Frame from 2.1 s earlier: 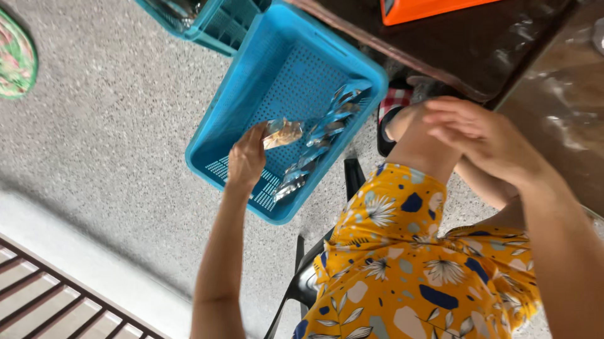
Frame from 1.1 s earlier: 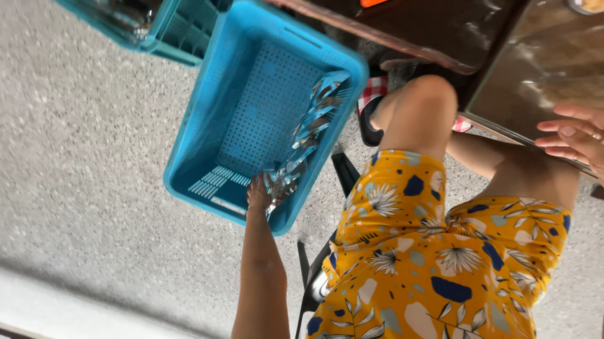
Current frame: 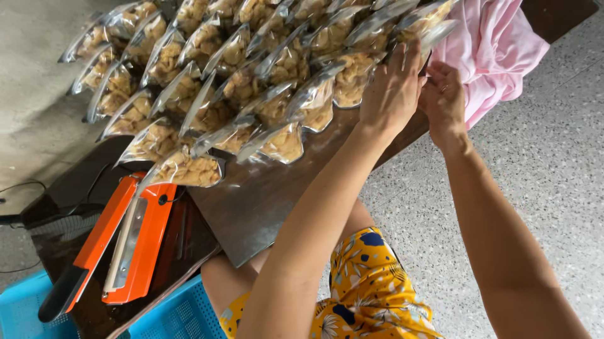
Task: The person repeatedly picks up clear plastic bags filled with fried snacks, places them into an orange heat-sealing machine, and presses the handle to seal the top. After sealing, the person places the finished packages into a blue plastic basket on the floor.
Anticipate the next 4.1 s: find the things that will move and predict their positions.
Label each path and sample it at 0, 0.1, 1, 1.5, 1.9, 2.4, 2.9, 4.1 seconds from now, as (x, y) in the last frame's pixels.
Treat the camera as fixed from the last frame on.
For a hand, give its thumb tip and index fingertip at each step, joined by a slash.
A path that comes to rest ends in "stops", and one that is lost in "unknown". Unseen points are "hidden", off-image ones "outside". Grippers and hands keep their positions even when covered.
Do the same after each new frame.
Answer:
orange heat sealer: (125, 240) (125, 240) (125, 240) (139, 237) (142, 235) (146, 232) (151, 231) (144, 234)
clear bag of fried snacks: (425, 45) (423, 45) (231, 241) (186, 258) (179, 255) stops
left hand: (419, 76)/(411, 42) (408, 61)/(405, 44) (65, 260)/(65, 249) (81, 254)/(82, 261) (89, 256)/(99, 259) (92, 255)/(104, 255) (104, 251)/(114, 249) (102, 251)/(113, 249)
right hand: (422, 84)/(433, 63) (420, 93)/(429, 72) (225, 246)/(228, 232) (160, 255)/(172, 255) (148, 252)/(160, 256) (149, 256)/(159, 259) (156, 254)/(163, 256) (156, 253)/(163, 255)

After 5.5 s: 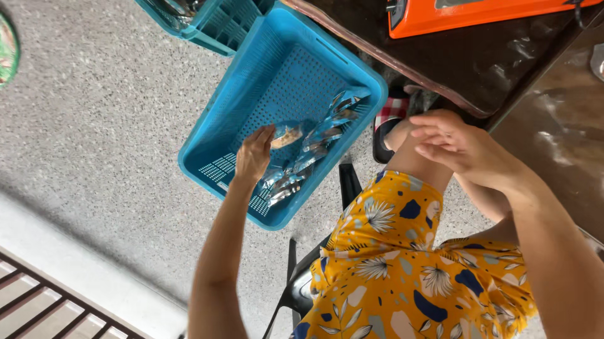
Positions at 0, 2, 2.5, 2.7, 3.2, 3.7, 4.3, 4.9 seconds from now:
clear bag of fried snacks: hidden hidden hidden hidden hidden outside outside (551, 120)
left hand: (271, 135)/(272, 125) outside outside outside unknown

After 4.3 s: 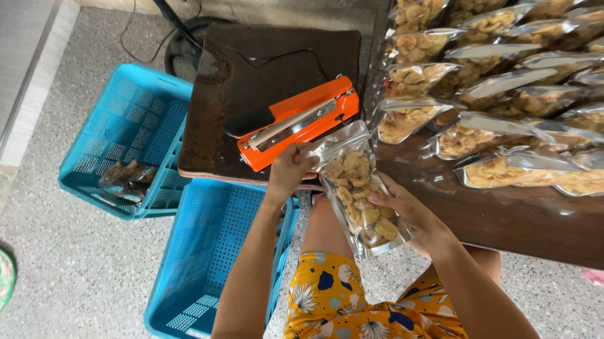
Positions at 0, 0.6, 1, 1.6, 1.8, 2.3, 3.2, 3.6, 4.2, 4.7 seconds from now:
clear bag of fried snacks: (359, 191) (342, 192) (328, 180) (311, 164) (311, 161) (308, 160) (310, 161) (310, 162) (311, 161) (309, 170)
left hand: (316, 155)/(310, 145) (303, 166)/(299, 157) (266, 154)/(263, 143) (249, 85)/(241, 83) (249, 90)/(242, 89) (247, 95)/(245, 98) (253, 99)/(252, 101) (253, 99)/(252, 102) (254, 101)/(253, 103) (254, 83)/(250, 77)
right hand: (365, 197)/(364, 175) (349, 198)/(346, 178) (343, 171)/(327, 168) (321, 153)/(312, 153) (321, 149)/(310, 151) (317, 148)/(309, 150) (319, 151)/(310, 150) (318, 151)/(310, 151) (319, 151)/(312, 151) (317, 165)/(306, 160)

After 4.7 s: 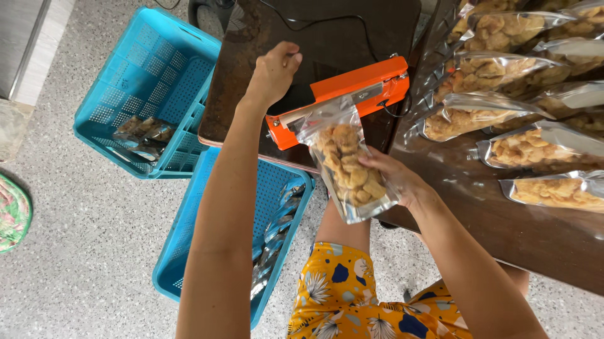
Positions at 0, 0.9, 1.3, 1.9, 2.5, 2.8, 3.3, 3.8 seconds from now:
clear bag of fried snacks: (347, 162) (256, 209) (240, 217) (268, 232) hidden hidden hidden hidden
left hand: (299, 54)/(295, 46) (229, 205)/(236, 193) (233, 217)/(235, 209) (264, 226)/(262, 217) (330, 178)/(330, 175) outside outside outside
right hand: (360, 160)/(343, 150) (318, 222)/(315, 186) (338, 215)/(337, 193) (372, 210)/(372, 195) outside unknown

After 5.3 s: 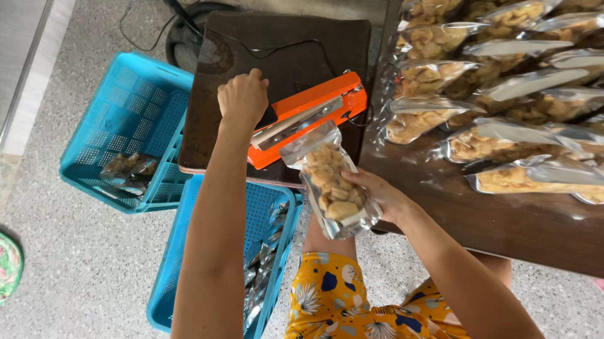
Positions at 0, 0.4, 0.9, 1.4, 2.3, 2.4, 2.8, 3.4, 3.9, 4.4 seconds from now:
clear bag of fried snacks: (332, 182) (312, 162) (312, 158) (313, 159) (313, 158) (314, 158) (315, 158) (319, 171) (320, 211) (227, 212)
left hand: (266, 81)/(256, 81) (268, 88)/(261, 91) (268, 91)/(263, 97) (268, 92)/(267, 99) (270, 94)/(270, 95) (269, 94)/(271, 95) (269, 95)/(271, 95) (276, 66)/(273, 60) (291, 180)/(294, 174) (199, 216)/(203, 204)
right hand: (344, 172)/(332, 178) (323, 144)/(311, 157) (323, 142)/(311, 154) (324, 144)/(313, 156) (326, 142)/(315, 153) (325, 142)/(315, 153) (326, 143)/(315, 155) (329, 162)/(316, 166) (332, 217)/(319, 192) (290, 208)/(289, 181)

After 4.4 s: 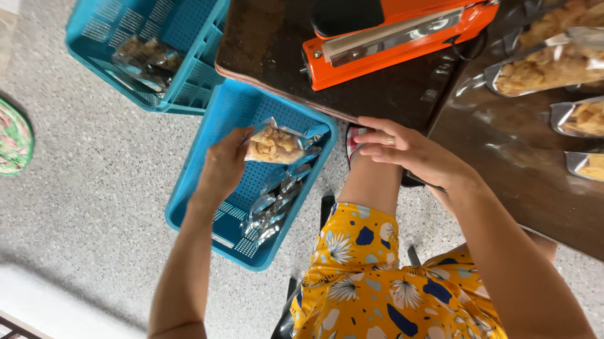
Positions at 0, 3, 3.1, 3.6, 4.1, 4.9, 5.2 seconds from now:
orange heat sealer: (396, 36) (396, 36) (396, 36) (396, 36) (401, 17) (391, 14) (394, 12)
clear bag of fried snacks: hidden hidden hidden outside (439, 124) (397, 77) (399, 77)

